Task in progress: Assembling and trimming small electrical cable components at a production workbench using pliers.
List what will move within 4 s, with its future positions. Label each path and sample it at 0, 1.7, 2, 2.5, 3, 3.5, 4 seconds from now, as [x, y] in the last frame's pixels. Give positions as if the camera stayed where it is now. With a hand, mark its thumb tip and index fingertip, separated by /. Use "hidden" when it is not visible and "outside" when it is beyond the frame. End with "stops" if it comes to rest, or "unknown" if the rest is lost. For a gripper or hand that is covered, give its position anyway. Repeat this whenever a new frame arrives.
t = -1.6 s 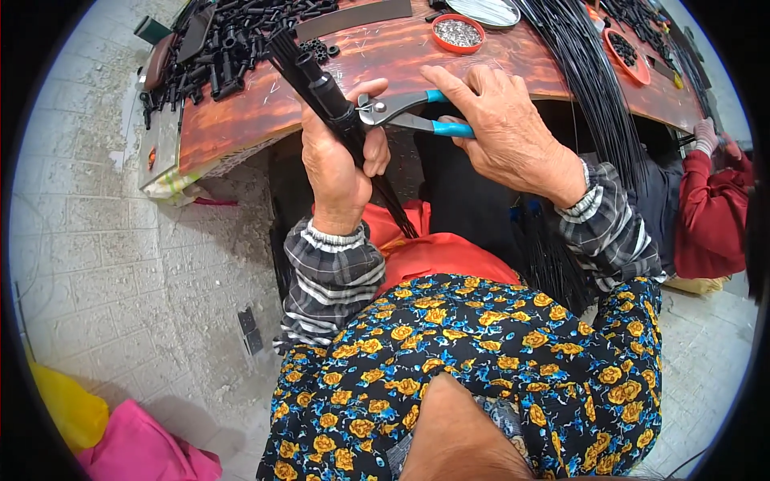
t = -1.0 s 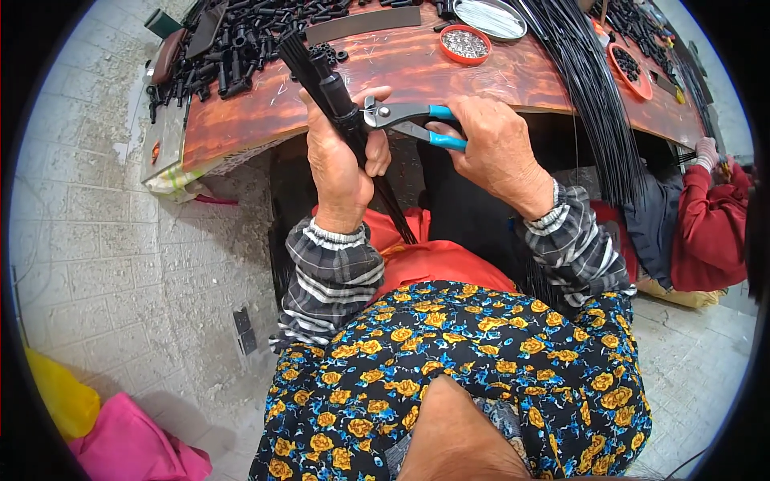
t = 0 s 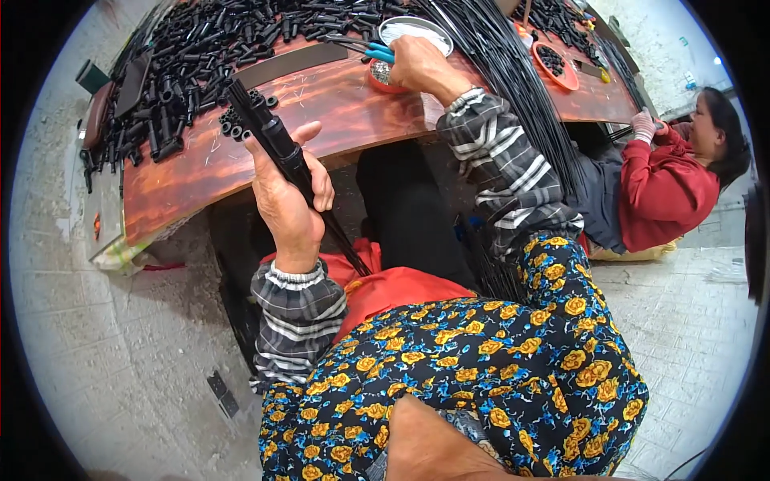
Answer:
pliers with blue handles: [367, 49] [389, 75] [387, 77] [411, 84] [418, 87] [420, 90] [425, 91]
bundle of black rods with plastic hub: [306, 183] [333, 185] stops
small metal crimp sleeve: hidden [351, 141] [334, 139] stops
left hand: [255, 142]/[317, 127] [326, 146]/[334, 121] [266, 140]/[327, 114] [270, 142]/[335, 120] stops
right hand: [387, 68]/[394, 63] [352, 142]/[345, 123] [340, 135]/[337, 118] [346, 136]/[348, 125] [350, 138]/[355, 125] stops

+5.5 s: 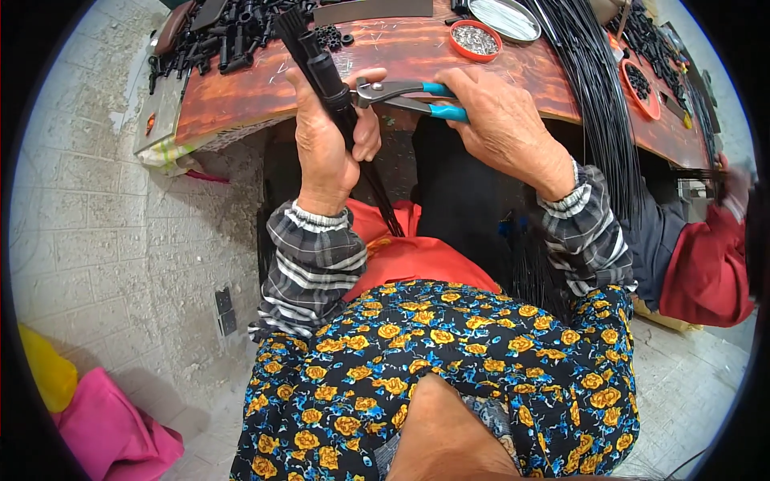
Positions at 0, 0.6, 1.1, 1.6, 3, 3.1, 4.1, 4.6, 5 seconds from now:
pliers with blue handles: [417, 99] [414, 104] [426, 110] [412, 108] [430, 63] stops
bundle of black rods with plastic hub: [350, 130] [351, 130] [350, 138] [352, 140] [176, 198] [219, 173] [348, 121] [375, 94] [370, 94]
left hand: [290, 76]/[383, 74] [293, 74]/[384, 77] [289, 81]/[385, 78] [291, 80]/[382, 79] [42, 226]/[39, 206] [70, 213]/[62, 197] [321, 44]/[325, 20] [328, 6]/[353, 9] outside/[343, 0]
right hand: [454, 115]/[446, 84] [446, 115]/[461, 103] [460, 126]/[469, 104] [450, 120]/[469, 108] [389, 219]/[389, 201] [354, 218]/[346, 177] [365, 172]/[378, 162] [354, 13]/[356, 14] outside

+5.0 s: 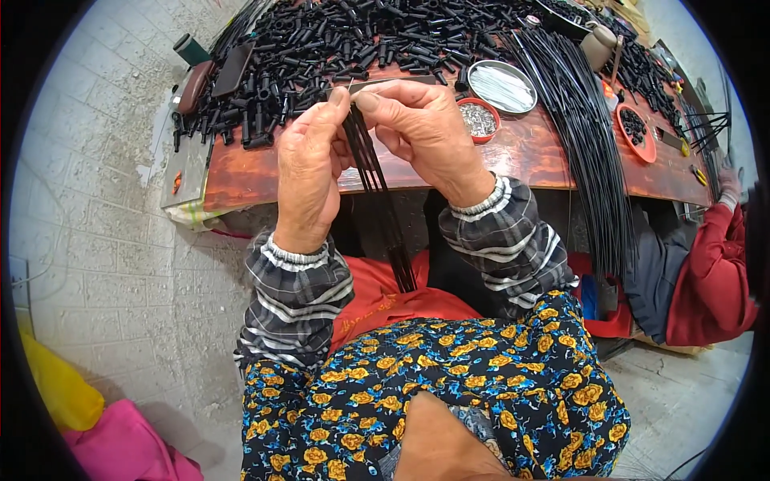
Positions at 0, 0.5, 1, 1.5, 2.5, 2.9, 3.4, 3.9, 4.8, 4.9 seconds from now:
bundle of black rods with plastic hub: [381, 202] [383, 208] [380, 213] [375, 212] [375, 208] [377, 202] [378, 198] [390, 191] [393, 213] [382, 223]
black plastic ring cap: hidden hidden hidden hidden hidden hidden hidden hidden [310, 97] [299, 76]
left hand: [335, 94]/[354, 107] [337, 92]/[357, 108] [328, 97]/[344, 113] [315, 98]/[337, 111] [313, 116]/[320, 112] [319, 110]/[321, 102] [331, 108]/[342, 100] [337, 153]/[331, 147] [302, 98]/[305, 90] [286, 72]/[299, 64]
right hand: [364, 102]/[363, 103] [361, 124]/[361, 119] [349, 138]/[362, 129] [344, 143]/[347, 135] [348, 137]/[347, 133] [349, 124]/[341, 126] [353, 117]/[341, 120] [379, 107]/[367, 113] [371, 138]/[357, 140] [358, 148]/[345, 152]

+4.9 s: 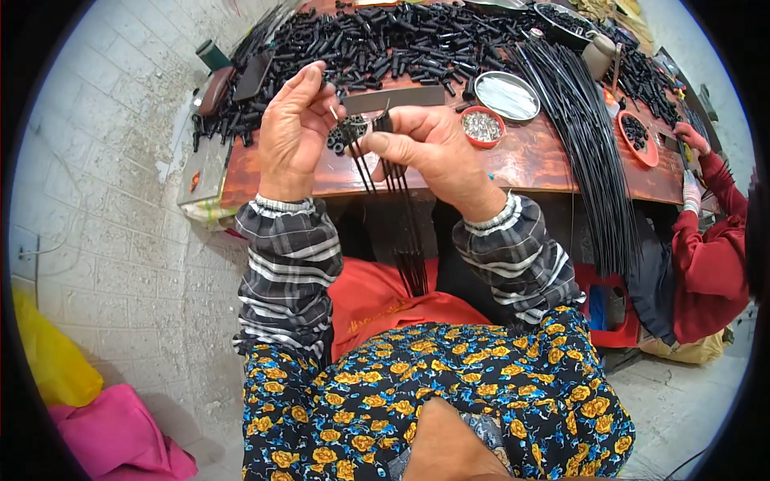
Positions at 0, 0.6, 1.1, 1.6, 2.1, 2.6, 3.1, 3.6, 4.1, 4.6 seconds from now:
bundle of black rods with plastic hub: [393, 209] [389, 206] [395, 203] [393, 200] [391, 201] [397, 201] [394, 198] [395, 200] [394, 212] [401, 232]
black plastic ring cap: [322, 79] [349, 86] [360, 92] [357, 94] [356, 100] [365, 103] [357, 102] [360, 107] [355, 123] [355, 150]
left hand: [311, 75]/[323, 69] [339, 76]/[343, 72] [351, 81]/[356, 76] [343, 79]/[352, 79] [340, 85]/[354, 87] [353, 106]/[366, 90] [348, 100]/[365, 88] [345, 105]/[366, 89] [336, 131]/[375, 107] [327, 159]/[385, 132]
right hand: [374, 140]/[362, 144] [352, 131]/[355, 138] [359, 124]/[364, 131] [353, 126]/[373, 131] [352, 126]/[384, 140] [357, 127]/[370, 134] [374, 112]/[371, 132] [371, 117]/[375, 136] [364, 141]/[387, 156] [364, 165]/[371, 183]

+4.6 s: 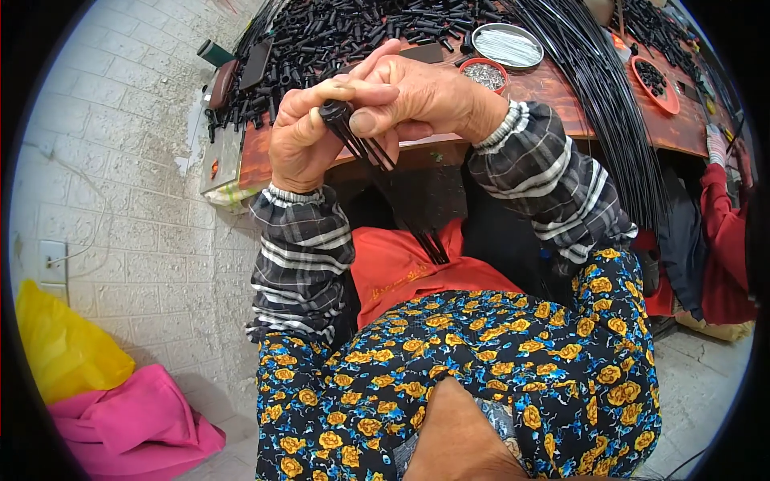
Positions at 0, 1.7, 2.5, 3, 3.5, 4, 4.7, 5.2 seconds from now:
pliers with blue handles: [449, 101] [449, 101] [449, 101] [449, 101] [449, 101] [449, 101] [406, 149] [368, 151]
bundle of black rods with plastic hub: [391, 186] [415, 157] [383, 146] [382, 158] [372, 162] [378, 192] [344, 196] [353, 196]
black plastic ring cap: [333, 112] [393, 57] [342, 101] [363, 119] [356, 129] [339, 145] [318, 166] [332, 165]
left hand: [305, 125]/[358, 90] [385, 73]/[391, 59] [311, 94]/[384, 93] [334, 116]/[381, 130] [331, 124]/[374, 136] [348, 174]/[383, 171] [292, 172]/[340, 161] [307, 167]/[350, 141]
right hand: [344, 124]/[358, 143] [403, 91]/[392, 95] [391, 169]/[391, 164] [382, 124]/[382, 103] [386, 125]/[385, 112] [405, 176]/[415, 163] [435, 165]/[416, 145] [418, 161]/[376, 122]

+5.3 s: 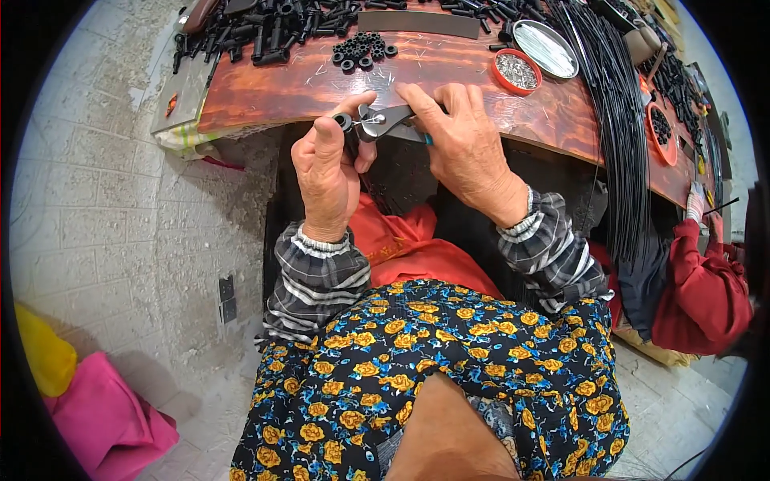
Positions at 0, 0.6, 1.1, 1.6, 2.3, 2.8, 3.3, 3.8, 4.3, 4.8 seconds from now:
pliers with blue handles: [407, 121] [433, 145] [433, 145] [472, 143] [433, 138] [437, 138] [446, 148] [434, 141] stops
bundle of black rods with plastic hub: [359, 166] [373, 181] [365, 180] [358, 171] [371, 167] [375, 173] [382, 174] [377, 165] [378, 164] [387, 169]
black plastic ring cap: [343, 123] [361, 148] [353, 147] [332, 141] [355, 132] [367, 138] [378, 139] [368, 128] stops
left hand: [313, 119]/[367, 98] [398, 162]/[394, 122] [394, 165]/[396, 131] [385, 142]/[392, 120] [304, 98]/[394, 105] [330, 105]/[402, 111] [414, 155]/[415, 123] [323, 89]/[405, 113] [329, 95]/[399, 111] [333, 99]/[385, 110]
right hand: [434, 132]/[405, 82] [463, 167]/[441, 123] [469, 170]/[451, 136] [486, 152]/[477, 131] [460, 155]/[421, 113] [466, 142]/[437, 101] [465, 176]/[466, 147] [448, 157]/[431, 102] [446, 144]/[452, 123] [412, 159]/[437, 155]

